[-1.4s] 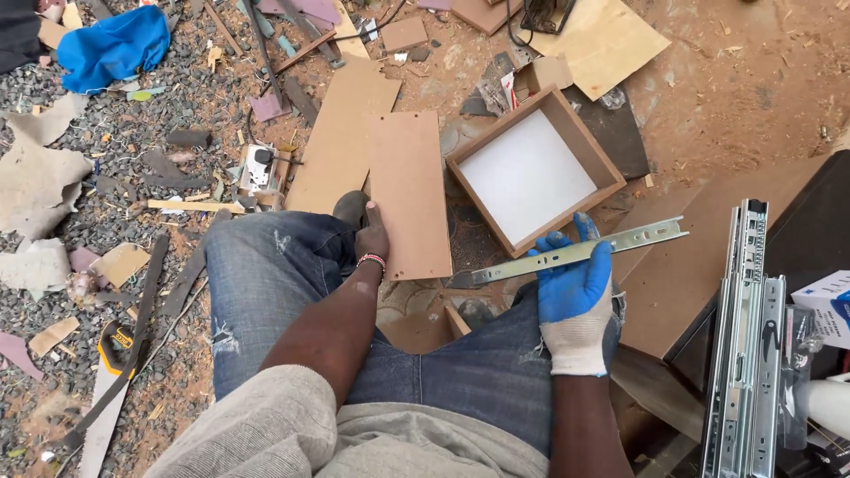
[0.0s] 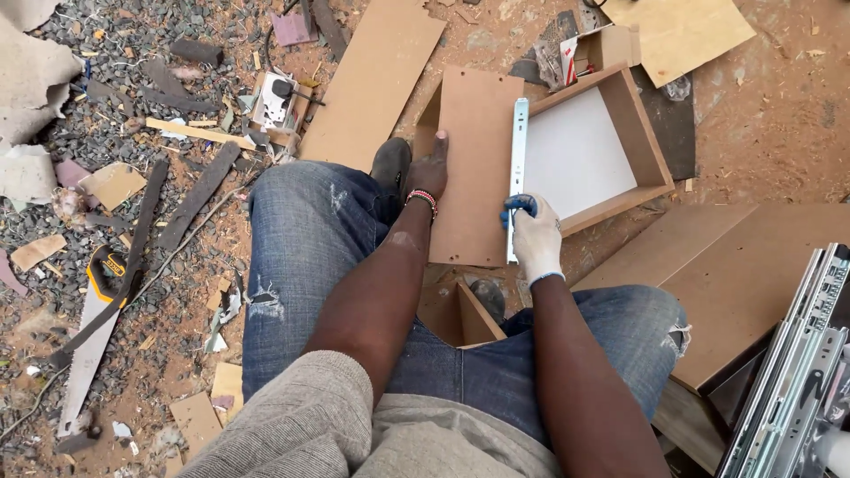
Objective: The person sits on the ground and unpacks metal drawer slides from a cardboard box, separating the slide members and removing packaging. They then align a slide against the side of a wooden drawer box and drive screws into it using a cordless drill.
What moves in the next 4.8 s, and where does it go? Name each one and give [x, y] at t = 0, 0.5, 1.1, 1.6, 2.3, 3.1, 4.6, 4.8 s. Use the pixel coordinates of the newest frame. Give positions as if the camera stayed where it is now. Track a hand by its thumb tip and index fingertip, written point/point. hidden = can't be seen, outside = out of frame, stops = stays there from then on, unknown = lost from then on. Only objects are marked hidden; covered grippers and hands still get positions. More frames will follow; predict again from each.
brown wooden drawer box with drilled side: [471, 166] [485, 167] [464, 167] [454, 177] [455, 188] [449, 167] stops
silver metal drawer slide rail: [517, 179] [541, 177] [510, 174] [485, 195] [526, 212] [491, 186] stops
left hand: [445, 142]/[440, 160] [476, 148]/[472, 169] [431, 137]/[440, 173] [419, 143]/[428, 177] [499, 221]/[499, 221] [487, 186]/[479, 186] stops
right hand: [520, 216]/[505, 203] [546, 220]/[534, 200] [517, 218]/[524, 185] [493, 219]/[494, 221] [539, 225]/[544, 198] [490, 261]/[508, 260] [493, 264]/[484, 271] [494, 266]/[484, 273]

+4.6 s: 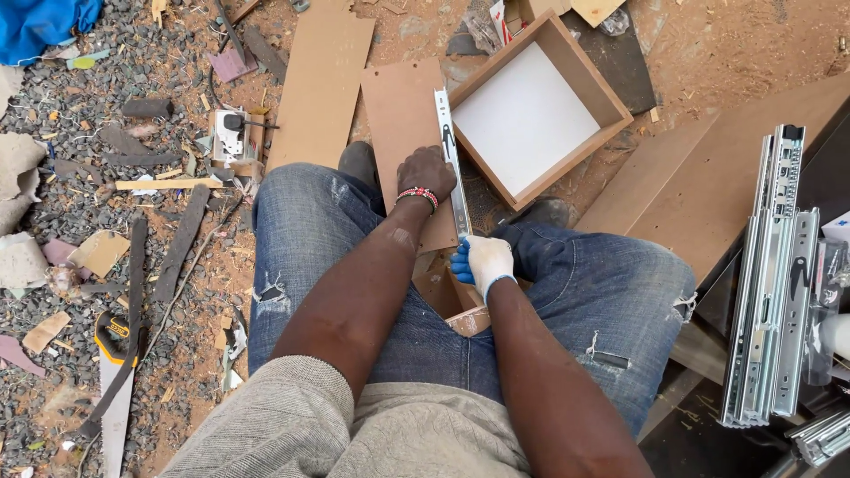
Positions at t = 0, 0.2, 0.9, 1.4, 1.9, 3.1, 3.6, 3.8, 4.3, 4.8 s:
brown wooden drawer box with drilled side: [410, 153] [411, 148] [406, 156] [410, 157] [408, 159] [408, 162] [418, 166] [424, 168] [434, 166] [433, 187]
silver metal drawer slide rail: [453, 165] [453, 163] [448, 171] [452, 173] [450, 173] [449, 177] [464, 181] [459, 180] [465, 174] [474, 197]
left hand: [450, 164]/[441, 163] [449, 162]/[441, 164] [441, 171]/[435, 176] [444, 174]/[438, 180] [444, 174]/[437, 178] [445, 176]/[436, 180] [449, 172]/[426, 180] [445, 168]/[421, 175] [467, 150]/[447, 179] [486, 193]/[460, 222]
right hand: [469, 238]/[462, 247] [469, 239]/[461, 249] [460, 244]/[448, 256] [459, 248]/[448, 257] [459, 248]/[449, 257] [458, 241]/[446, 259] [474, 247]/[480, 264] [533, 255]/[524, 252] [836, 295]/[841, 297] [835, 266]/outside

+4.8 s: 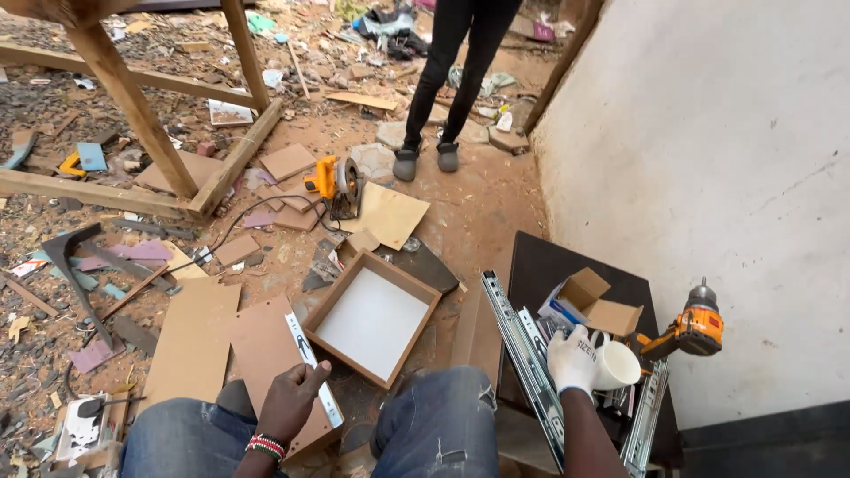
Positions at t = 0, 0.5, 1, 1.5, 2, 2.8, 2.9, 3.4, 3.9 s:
left hand: [324, 363]/[309, 397] [341, 378]/[347, 366] [295, 390]/[303, 384] [301, 390]/[307, 380] [296, 393]/[304, 395] [302, 383]/[304, 390] [303, 379]/[307, 380] [303, 357]/[306, 389] [303, 376]/[310, 379]
right hand: [561, 330]/[574, 328] [378, 352]/[377, 356] [305, 380]/[300, 389] [313, 379]/[309, 389] [313, 379]/[310, 390] [313, 381]/[309, 381] [313, 378]/[309, 377] [298, 378]/[299, 382] [299, 396]/[301, 395]

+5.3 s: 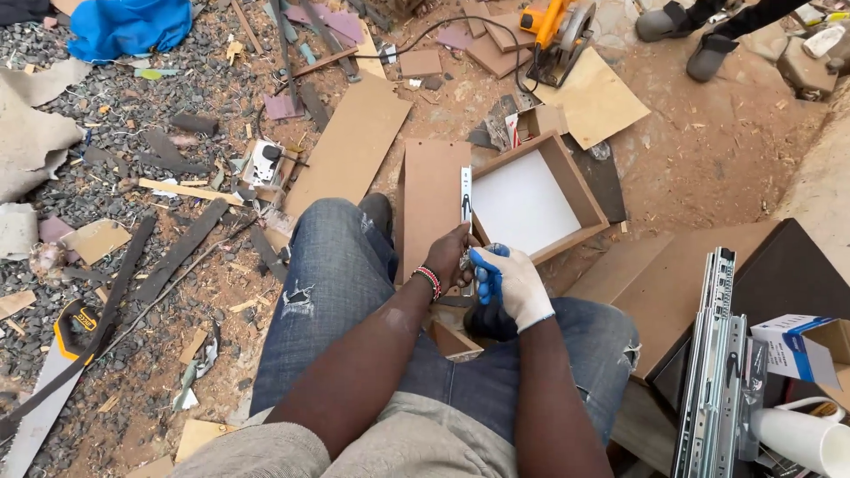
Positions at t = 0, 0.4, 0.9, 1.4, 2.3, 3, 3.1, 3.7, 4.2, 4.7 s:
left hand: [463, 224]/[474, 247] [482, 230]/[474, 243] [473, 241]/[486, 235] [476, 243]/[484, 236] [471, 244]/[484, 233] [479, 238]/[475, 241] [476, 241]/[477, 240] [474, 241]/[475, 251] [470, 254]/[467, 261] [473, 266]/[470, 275]
right hand: [474, 251]/[480, 262] [483, 246]/[488, 257] [490, 240]/[492, 251] [492, 245]/[493, 256] [492, 242]/[494, 256] [496, 244]/[495, 256] [496, 243]/[496, 256] [491, 257]/[489, 266] [477, 264]/[477, 270] [471, 273]/[472, 283]

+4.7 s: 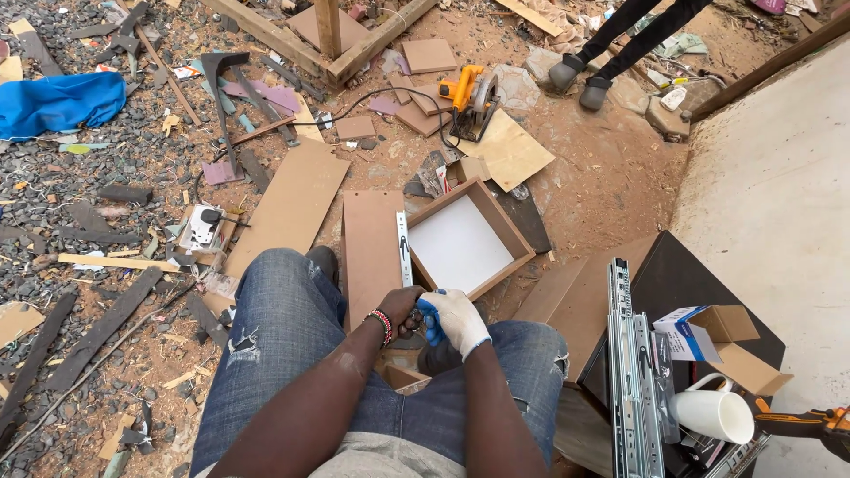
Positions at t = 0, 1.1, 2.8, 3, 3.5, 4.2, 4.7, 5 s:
orange and black cordless drill: [805, 424] [805, 424] hidden [726, 388] [532, 329] [532, 336] [533, 343] [539, 325]
small metal screws: hidden [411, 275] [417, 265] [424, 256] [430, 269] [440, 279] [447, 286] [446, 274]
left hand: [426, 295]/[424, 304] [412, 256]/[423, 267] [417, 256]/[426, 251] [418, 252]/[427, 251] [427, 260]/[431, 277] [437, 269]/[435, 287] [444, 271]/[437, 299] [415, 245]/[401, 274]
right hand: [424, 302]/[426, 312] [517, 265]/[516, 268] unknown

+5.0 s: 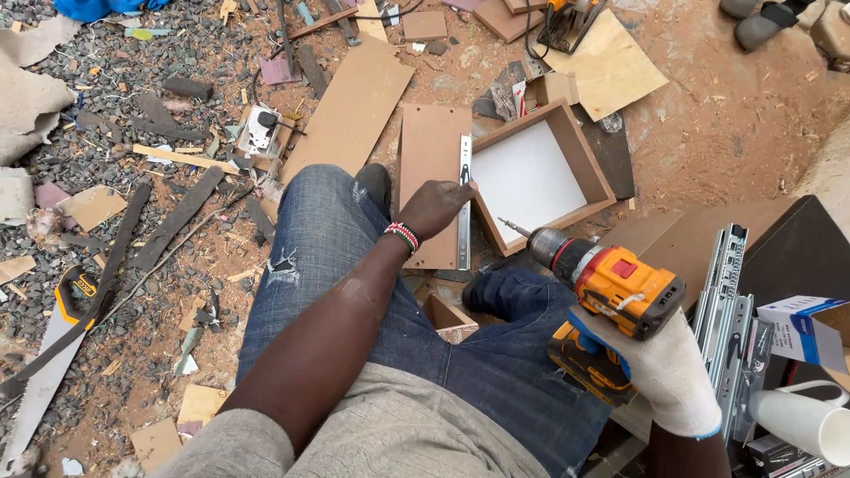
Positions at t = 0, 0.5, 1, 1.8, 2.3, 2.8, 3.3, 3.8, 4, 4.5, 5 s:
brown wooden drawer box with drilled side: [433, 185] [431, 170] [425, 167] [423, 172] [425, 171] stops
silver metal drawer slide rail: [465, 200] [458, 192] [451, 190] [450, 194] [454, 192] [458, 191] stops
orange and black cordless drill: [615, 300] [566, 241] [565, 243] [540, 252] [530, 248] [527, 251] stops
small metal screws: [505, 222] [494, 212] [498, 214] [477, 242] [470, 241] [463, 241] stops
left hand: [473, 185]/[454, 216] [464, 221]/[437, 228] [451, 224]/[432, 232] [446, 226]/[438, 236] [446, 223]/[441, 234] [447, 222]/[441, 224] stops
right hand: [581, 321]/[595, 290] [562, 242]/[560, 238] [565, 251]/[557, 237] [544, 262]/[535, 253] [537, 259]/[529, 252] [530, 260]/[528, 255] [523, 260]/[523, 255] stops

